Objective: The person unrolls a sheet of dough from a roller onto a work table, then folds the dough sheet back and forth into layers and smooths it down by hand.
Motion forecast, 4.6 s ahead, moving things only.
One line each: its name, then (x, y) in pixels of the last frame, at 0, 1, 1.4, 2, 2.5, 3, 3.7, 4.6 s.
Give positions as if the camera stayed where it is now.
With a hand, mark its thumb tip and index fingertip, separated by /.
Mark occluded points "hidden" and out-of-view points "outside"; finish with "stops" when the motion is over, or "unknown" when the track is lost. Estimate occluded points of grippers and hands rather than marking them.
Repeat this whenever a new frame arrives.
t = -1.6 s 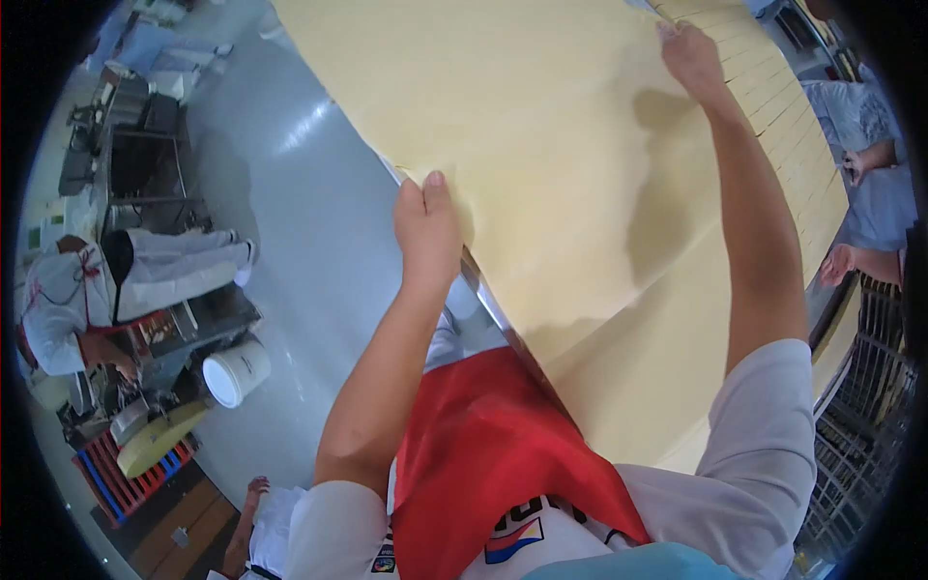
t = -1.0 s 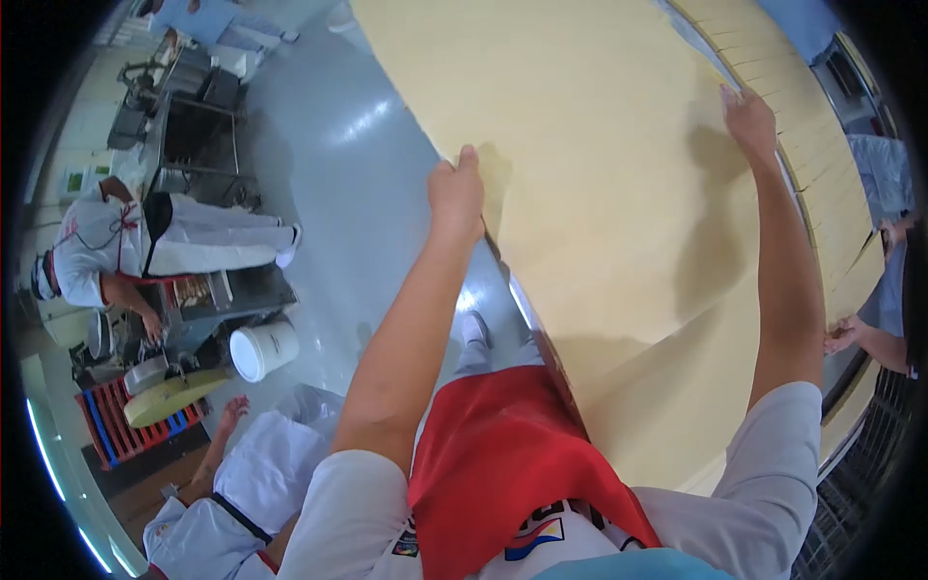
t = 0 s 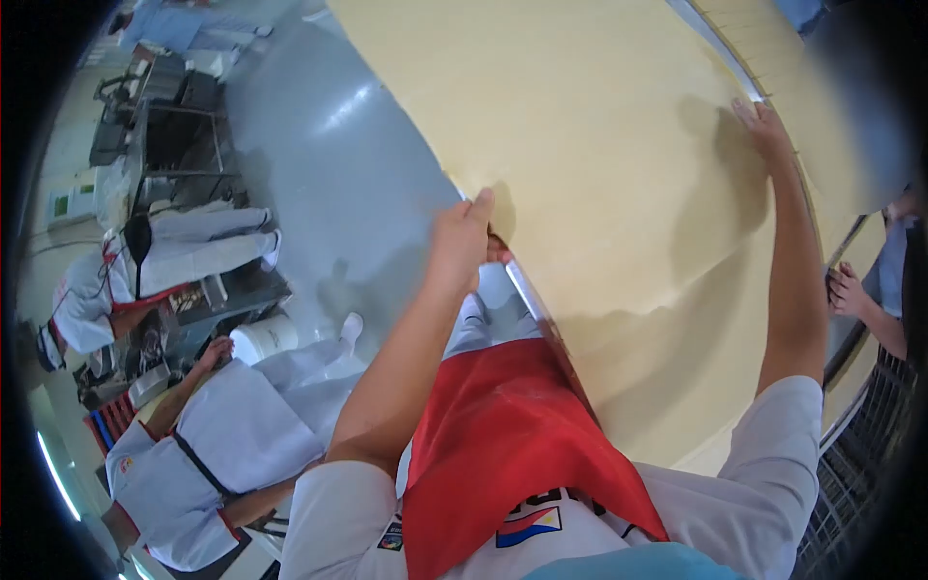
large pale yellow dough sheet: (594, 167) (636, 203) (624, 204) (614, 173) (600, 104) (614, 60) (574, 88) (650, 193)
left hand: (486, 193)/(496, 212) (532, 244)/(532, 251) (534, 260)/(536, 265) (546, 152)/(518, 104) (599, 57)/(611, 28) outside (599, 126)/(618, 84) (615, 278)/(648, 249)
right hand: (733, 105)/(739, 109) (770, 118)/(776, 117) (766, 124)/(779, 128) (641, 116)/(650, 77) (634, 62)/(646, 36) (495, 79)/(517, 45) (675, 119)/(706, 104) (721, 183)/(732, 167)

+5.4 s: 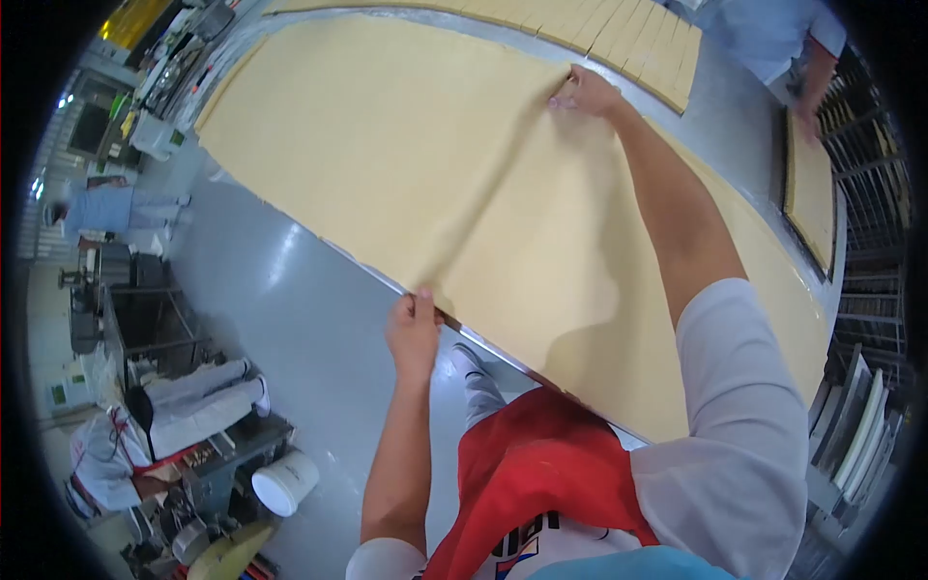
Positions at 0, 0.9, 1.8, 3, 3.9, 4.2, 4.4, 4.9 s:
large pale yellow dough sheet: (493, 196) (546, 242) (574, 239) (611, 265) (609, 240) (548, 217) (523, 202) (500, 189)
left hand: (428, 289)/(431, 302) (528, 335)/(521, 319) (551, 346)/(562, 332) (596, 377)/(581, 340) (548, 360)/(562, 357) (445, 346)/(458, 356) (414, 307)/(421, 315) (540, 78)/(541, 48)
right hand: (553, 99)/(558, 78) (639, 82)/(649, 93) (677, 182)/(693, 145) (747, 162)/(751, 163) (671, 165)/(683, 153) (648, 155)/(660, 135) (587, 113)/(601, 95) (570, 92)/(572, 84)

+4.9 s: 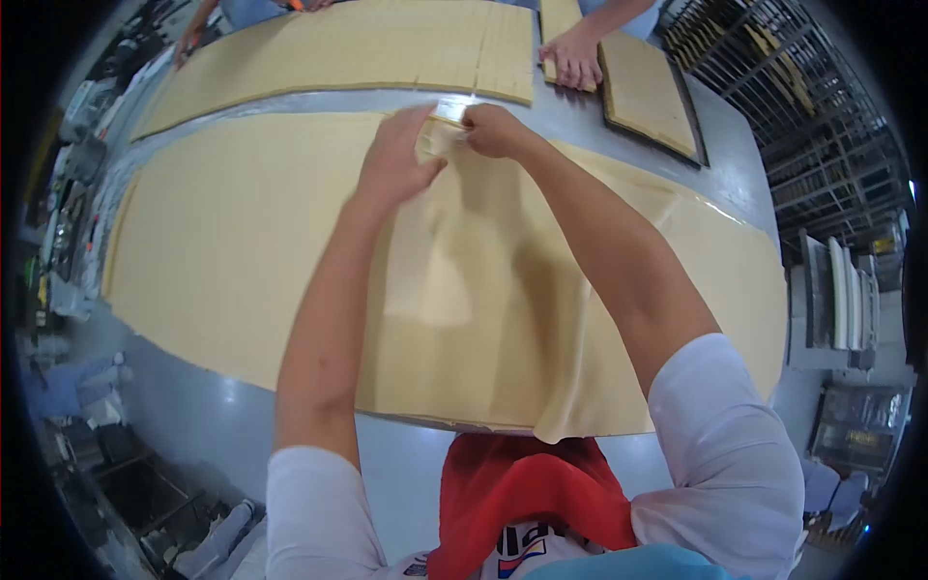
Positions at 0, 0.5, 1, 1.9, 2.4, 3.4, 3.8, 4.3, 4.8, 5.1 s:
large pale yellow dough sheet: (435, 275) (452, 269) (503, 274) (472, 283) (507, 326) (526, 315) (501, 318) (512, 291) (550, 278) (511, 267)
left hand: (440, 146)/(432, 111) (425, 157)/(431, 142) (430, 151)/(444, 138) (405, 398)/(400, 396) (467, 422)/(463, 415) (464, 416)/(455, 402) (474, 408)/(470, 399) (464, 383)/(422, 377) (520, 215)/(495, 176) (524, 174)/(530, 132)
right hand: (467, 142)/(466, 132) (483, 139)/(470, 143) (521, 178)/(517, 169) (544, 174)/(548, 153) (542, 156)/(536, 154) (561, 101)/(558, 96) (561, 136)/(569, 130) (553, 162)/(569, 145) (587, 170)/(595, 153) (589, 154)/(603, 147)

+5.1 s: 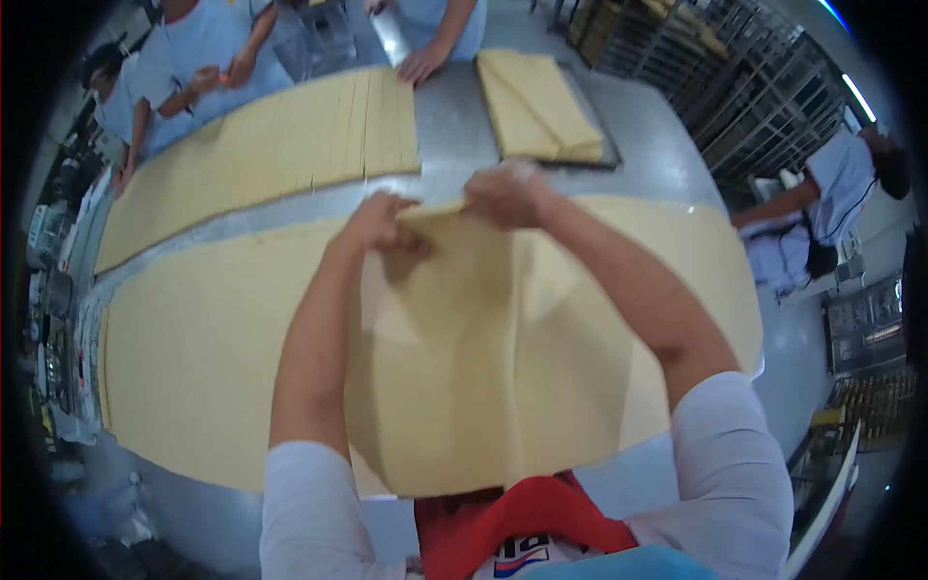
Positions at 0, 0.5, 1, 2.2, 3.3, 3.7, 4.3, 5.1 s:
large pale yellow dough sheet: (428, 348) (407, 352) (403, 346) (380, 354) (368, 357) (343, 351) (345, 353) (333, 350)
left hand: (417, 255)/(416, 207) (422, 254)/(419, 229) (419, 246)/(405, 230) (333, 231)/(328, 223) (298, 248)/(292, 233) (293, 254)/(282, 242) (316, 236)/(297, 235) (284, 238)/(276, 226)
right hand: (469, 217)/(481, 204) (447, 245)/(441, 215) (452, 209)/(470, 201) (408, 255)/(411, 220) (343, 227)/(345, 213) (333, 229)/(326, 209) (331, 214)/(349, 212) (330, 260)/(328, 226)

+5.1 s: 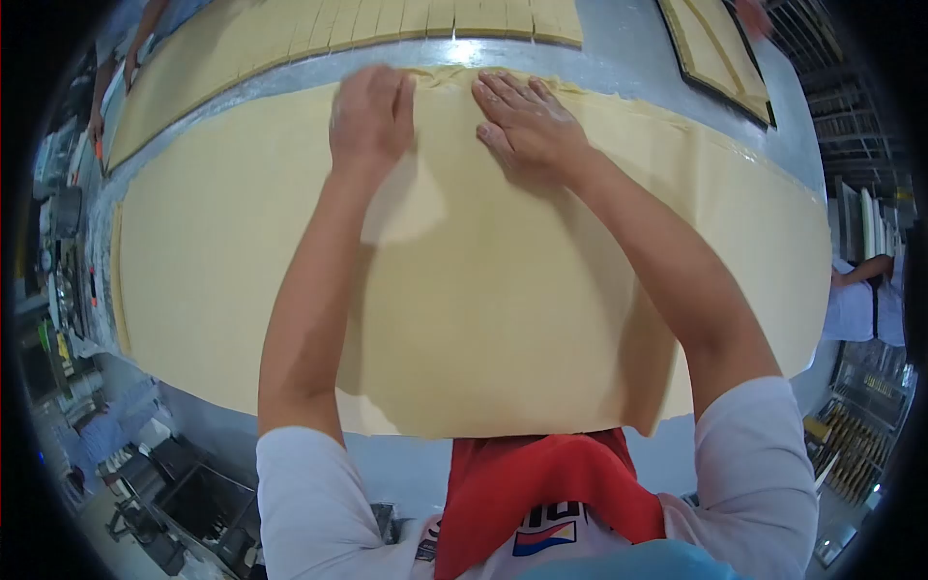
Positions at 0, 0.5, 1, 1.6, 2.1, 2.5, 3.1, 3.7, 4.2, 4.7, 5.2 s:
large pale yellow dough sheet: (471, 254) (479, 259) (507, 272) (616, 283) (634, 313) (671, 313) (702, 312) (680, 308) (669, 310) (671, 330) (658, 313)
left hand: (415, 88)/(400, 70) (405, 118)/(378, 83) (560, 286)/(524, 220) (608, 441)/(597, 426) (651, 433)/(642, 430) (646, 427)/(636, 425) (654, 423)/(641, 415) (652, 423)/(640, 415) (648, 421)/(635, 414) (676, 420)/(673, 402) (688, 389)/(676, 377)
right hand: (482, 129)/(480, 84) (520, 159)/(533, 112) (684, 178)/(697, 155) (715, 175)/(716, 148) (710, 171)/(714, 146) (715, 184)/(707, 152) (726, 222)/(736, 187) (704, 179)/(702, 144) (702, 185)/(692, 140) (720, 160)/(692, 145) (699, 157)/(687, 131)

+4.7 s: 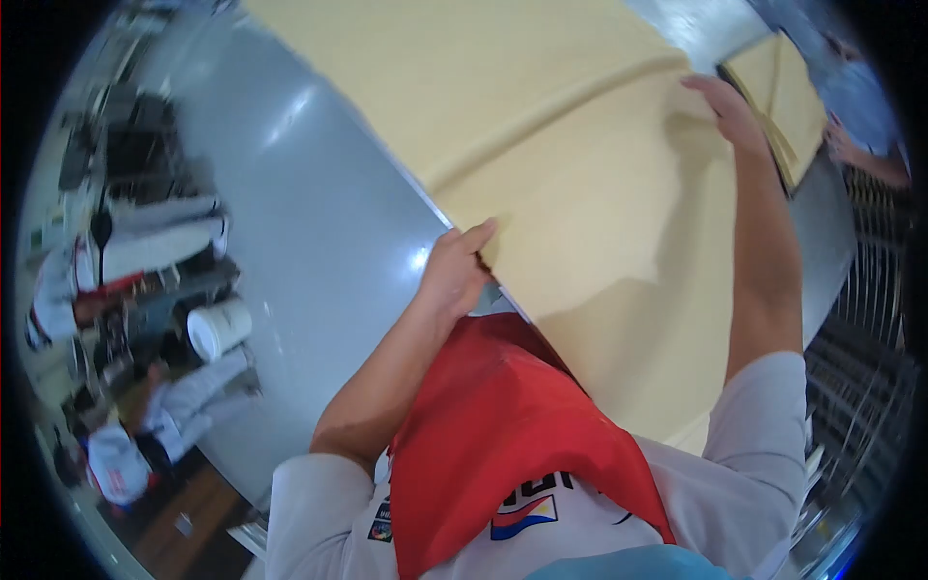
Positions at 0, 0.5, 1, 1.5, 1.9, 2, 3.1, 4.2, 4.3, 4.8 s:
large pale yellow dough sheet: (551, 145) (552, 131) (574, 163) (587, 126) (581, 108) (575, 101) (568, 83) (537, 70) (533, 54) (501, 33)
left hand: (485, 222)/(499, 219) (524, 216)/(523, 213) (541, 284)/(545, 280) (524, 175)/(485, 126) (676, 62)/(691, 19) (685, 65)/(704, 40) (675, 46)/(651, 31) (629, 12)/outside (633, 11)/outside (641, 9)/(629, 4)
right hand: (696, 88)/(682, 76) (678, 74)/(686, 71) (717, 89)/(735, 79) (734, 99)/(749, 101) (747, 101)/(764, 110) (752, 101)/(769, 110) (697, 60)/(707, 78) (650, 27)/(660, 38) (657, 26)/(667, 39) (600, 29)/(621, 20)

